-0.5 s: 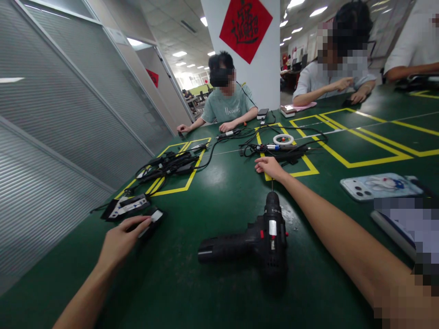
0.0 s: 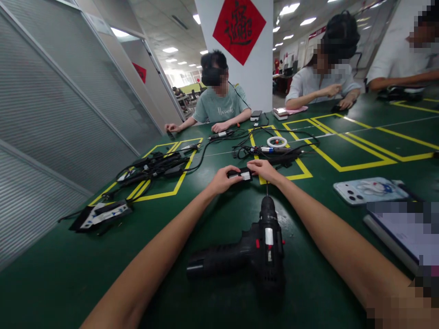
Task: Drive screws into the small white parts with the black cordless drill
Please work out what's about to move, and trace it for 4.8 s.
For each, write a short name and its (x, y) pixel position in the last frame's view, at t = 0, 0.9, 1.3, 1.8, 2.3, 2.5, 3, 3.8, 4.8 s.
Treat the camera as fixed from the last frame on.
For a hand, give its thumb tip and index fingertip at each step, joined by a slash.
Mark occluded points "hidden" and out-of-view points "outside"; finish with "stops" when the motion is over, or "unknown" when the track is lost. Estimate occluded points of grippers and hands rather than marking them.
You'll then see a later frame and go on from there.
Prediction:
black cordless drill: (263, 247) (263, 247) (263, 247) (263, 247) (263, 247) (263, 247) (264, 249) (278, 181) (292, 182)
left hand: (241, 179)/(240, 173) (246, 181)/(246, 172) (247, 181)/(246, 172) (245, 176)/(246, 172) (244, 176)/(246, 170) (239, 172)/(238, 163) (239, 286)/(240, 232) (266, 221)/(261, 193) (247, 177)/(242, 166)
right hand: (248, 167)/(246, 165) (243, 174)/(245, 169) (243, 174)/(245, 170) (244, 173)/(244, 169) (246, 169)/(244, 168) (250, 162)/(247, 165) (277, 161)/(271, 164) (280, 225)/(270, 209) (274, 189)/(270, 188)

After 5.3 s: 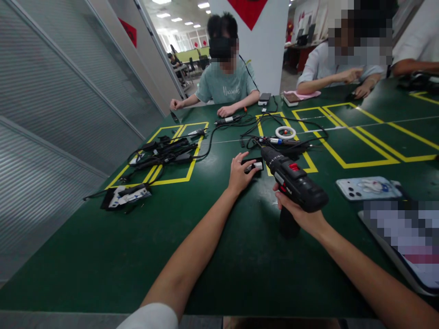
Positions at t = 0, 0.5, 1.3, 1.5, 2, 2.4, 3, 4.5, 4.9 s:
small black box with white parts: (253, 165) (244, 161) stops
black cordless drill: (294, 186) (294, 182) (281, 189) (280, 188) (281, 188) (279, 188) stops
left hand: (258, 169)/(257, 162) (245, 162)/(247, 159) (244, 162)/(246, 158) (244, 162)/(246, 159) (245, 162)/(247, 158) (245, 162)/(247, 159) (246, 164)/(248, 159) (244, 165)/(245, 154) (244, 166)/(245, 154)
right hand: (277, 195)/(276, 190) (278, 189)/(277, 187) (268, 196)/(268, 195) stops

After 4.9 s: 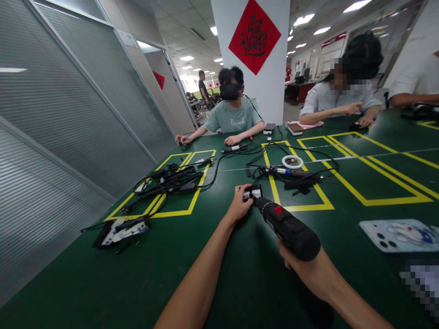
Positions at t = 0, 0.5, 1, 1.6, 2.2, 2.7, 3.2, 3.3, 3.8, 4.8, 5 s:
right hand: (281, 243)/(279, 243) (281, 244)/(278, 243) (280, 245)/(276, 236) (279, 246)/(275, 234) (279, 247)/(277, 241) (281, 247)/(277, 235) stops

